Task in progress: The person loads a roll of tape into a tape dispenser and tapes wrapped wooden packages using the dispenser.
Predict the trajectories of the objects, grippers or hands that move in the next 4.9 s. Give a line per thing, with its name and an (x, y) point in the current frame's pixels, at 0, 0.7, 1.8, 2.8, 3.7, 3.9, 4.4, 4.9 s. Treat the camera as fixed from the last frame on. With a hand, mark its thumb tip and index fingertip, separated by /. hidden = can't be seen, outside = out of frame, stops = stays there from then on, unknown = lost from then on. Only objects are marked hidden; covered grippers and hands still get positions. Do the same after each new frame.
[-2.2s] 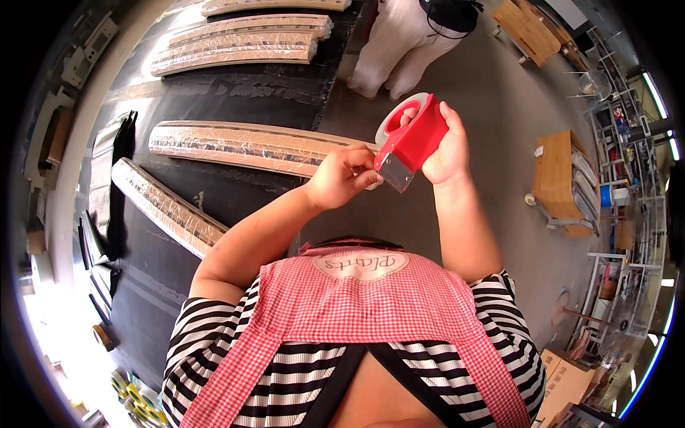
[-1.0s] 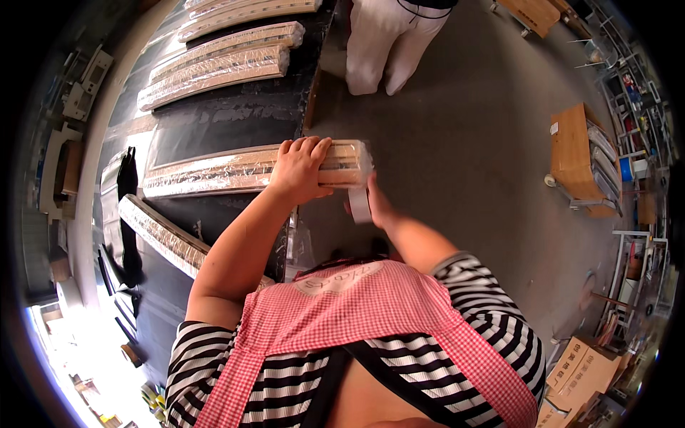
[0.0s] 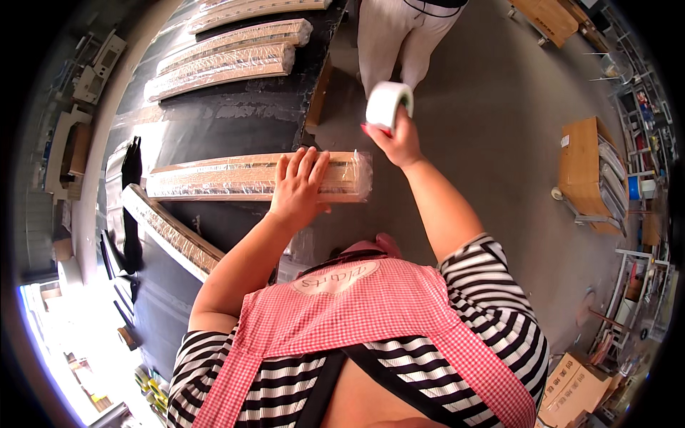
red tape dispenser with tape roll: (386, 108) (447, 214) (427, 182) (358, 105) (356, 205) (357, 79) (366, 107) (423, 213)
long plastic-wrapped wooden package: (257, 177) (254, 174) (248, 171) (243, 179) (234, 169) (243, 175) (244, 177) (234, 180)
left hand: (326, 206)/(326, 155) (338, 199)/(356, 130) (201, 163)/(188, 155) (342, 214)/(352, 221) (311, 179)/(313, 136) (314, 191)/(316, 149) (311, 199)/(313, 158) (349, 201)/(348, 188)
right hand: (369, 126)/(382, 105) (442, 205)/(446, 201) (465, 162)/(441, 145) (364, 66)/(349, 69) (412, 232)/(353, 183) (382, 30)/(341, 45) (347, 129)/(360, 103) (423, 203)/(423, 197)

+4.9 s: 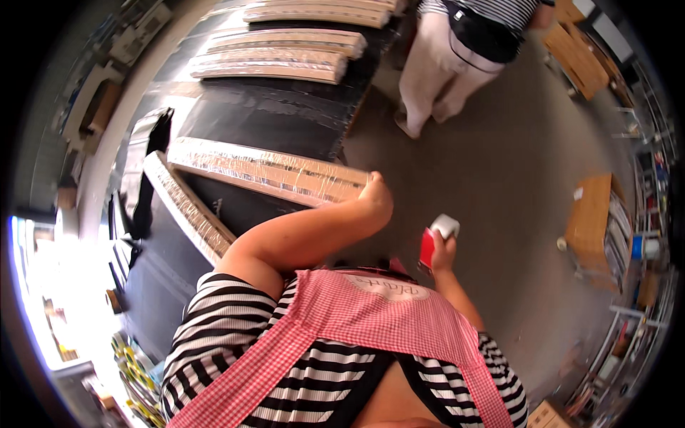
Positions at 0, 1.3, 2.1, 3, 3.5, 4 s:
red tape dispenser with tape roll: (436, 241) (446, 217) (447, 206) (430, 121) (446, 124) (455, 116)
long plastic-wrapped wooden package: (270, 172) (204, 198) (186, 198) stops
long plastic-wrapped wooden package: (268, 65) (268, 65) (270, 67) (302, 118) stops
left hand: (370, 216)/(371, 203) (229, 179)/(223, 178) (293, 88)/(306, 52) (409, 179)/(409, 154) (416, 163)/(414, 127) (433, 150)/(421, 129)
right hand: (438, 231)/(438, 225) (447, 203)/(446, 202) (440, 208)/(444, 198) (459, 90)/(440, 85) (480, 97)/(448, 93) (490, 99)/(452, 89)

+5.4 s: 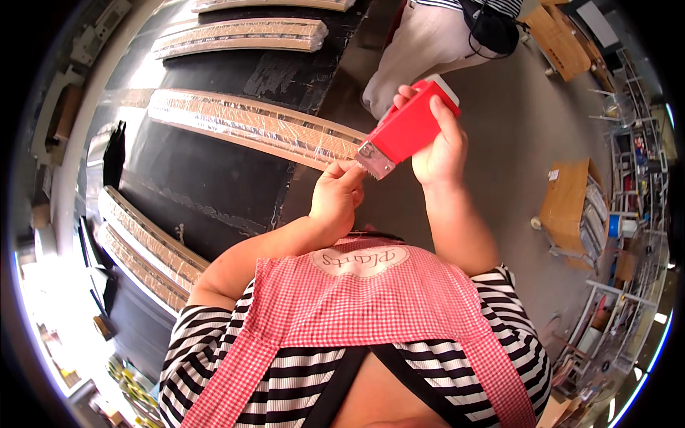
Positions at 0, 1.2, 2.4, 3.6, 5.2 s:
red tape dispenser with tape roll: (409, 125) (370, 121) (415, 63) (405, 217) (374, 161)
long plastic-wrapped wooden package: (259, 124) (259, 124) (268, 117) (269, 124) (218, 165)
left hand: (361, 164)/(355, 171) (346, 185)/(347, 191) (311, 155)/(326, 107) (370, 168)/(379, 157) (357, 209)/(350, 163)
right hand: (441, 99)/(421, 86) (395, 104)/(360, 111) (463, 31)/(420, 22) (399, 204)/(397, 205) (378, 222)/(380, 156)

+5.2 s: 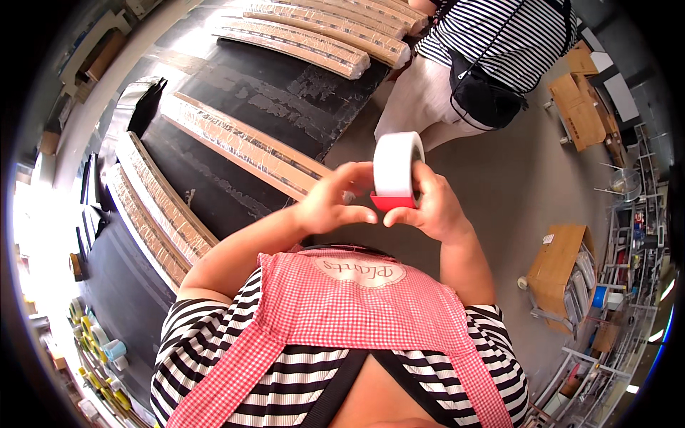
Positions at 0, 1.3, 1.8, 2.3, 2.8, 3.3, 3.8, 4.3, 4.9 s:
red tape dispenser with tape roll: (396, 171) (369, 184) (361, 189) (373, 189) (365, 177) (387, 139) (358, 196) (410, 143) (400, 148)
long plastic-wrapped wooden package: (252, 149) (252, 149) (252, 149) (252, 149) (252, 149) (252, 149) (272, 137) (268, 140) (270, 155)
left hand: (369, 212)/(372, 172) (333, 234)/(328, 230) (337, 220)/(338, 198) (336, 227)/(328, 218) (331, 228)/(323, 224) (337, 217)/(332, 219) (307, 184)/(334, 142) (308, 185)/(330, 146) (296, 198)/(312, 167)
right hand: (388, 221)/(400, 171) (409, 171)/(388, 155) (406, 174)/(383, 159) (404, 179)/(408, 156) (384, 160)/(419, 141) (395, 122)/(426, 109) (377, 170)/(388, 167) (453, 128)/(452, 102) (377, 156)/(424, 136)

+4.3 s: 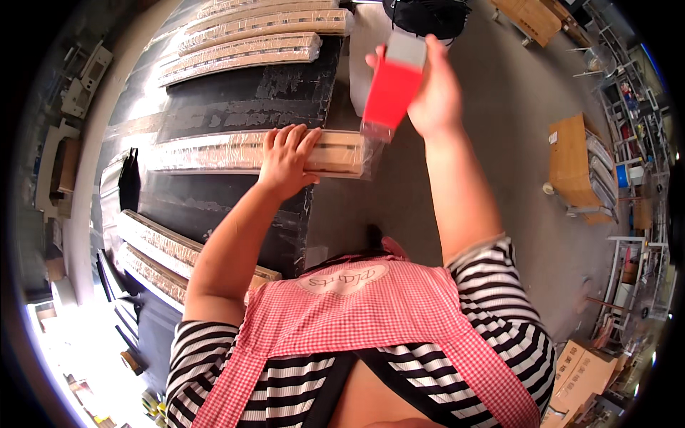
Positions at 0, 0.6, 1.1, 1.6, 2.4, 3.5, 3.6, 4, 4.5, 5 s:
red tape dispenser with tape roll: (393, 88) (383, 102) (406, 200) (437, 211) (438, 208) (432, 123) (427, 124) (410, 125) (404, 130) (401, 68)
long plastic-wrapped wooden package: (257, 152) (263, 166) (246, 166) (231, 170) (224, 195) stops
long plastic-wrapped wooden package: (238, 56) (238, 56) (238, 56) (238, 56) (238, 60) (274, 139) stops
left hand: (314, 177)/(318, 130) (309, 194)/(310, 157) (360, 196)/(363, 178) (284, 196)/(299, 146) (267, 51)/(273, 33) (349, 174)/(351, 133) (375, 194)/(375, 157) (417, 214)/(409, 173) (388, 174)/(393, 183) (388, 173)/(399, 181)
right hand: (427, 54)/(412, 37) (365, 120)/(400, 81) (398, 186)/(422, 168) (435, 201)/(458, 183) (432, 206)/(455, 186) (465, 93)/(447, 77) (460, 89)/(437, 76) (441, 85)/(418, 77) (427, 91)/(406, 89) (404, 37)/(424, 24)

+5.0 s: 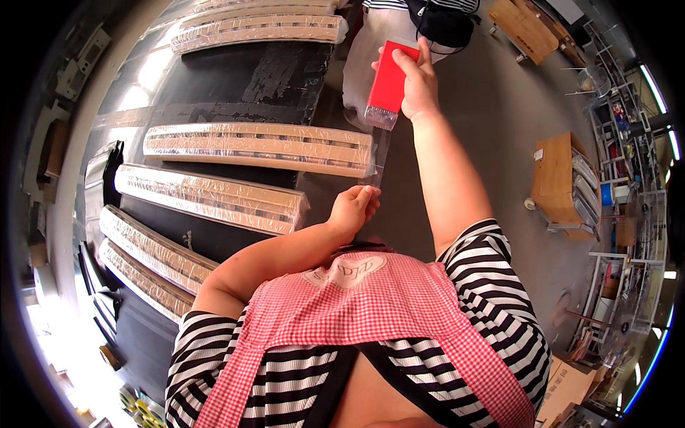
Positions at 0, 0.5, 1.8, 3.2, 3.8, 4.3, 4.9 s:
red tape dispenser with tape roll: (390, 82) (373, 128) (383, 127) (411, 218) (427, 168) (404, 144) (372, 69)
long plastic-wrapped wooden package: (259, 144) (259, 144) (263, 145) (190, 57) (246, 137) (250, 142) (250, 142)
left hand: (368, 185)/(378, 193) (350, 186)/(363, 152) (315, 174)/(327, 130) (127, 23)/(123, 15) (223, 132)/(217, 115) (383, 213)/(373, 194) (354, 186)/(362, 191)
right hand: (396, 52)/(419, 39) (383, 119)/(365, 121) (369, 127)/(400, 100) (405, 208)/(430, 191) (460, 150)/(453, 128) (443, 108)/(418, 102) (386, 33)/(385, 28)

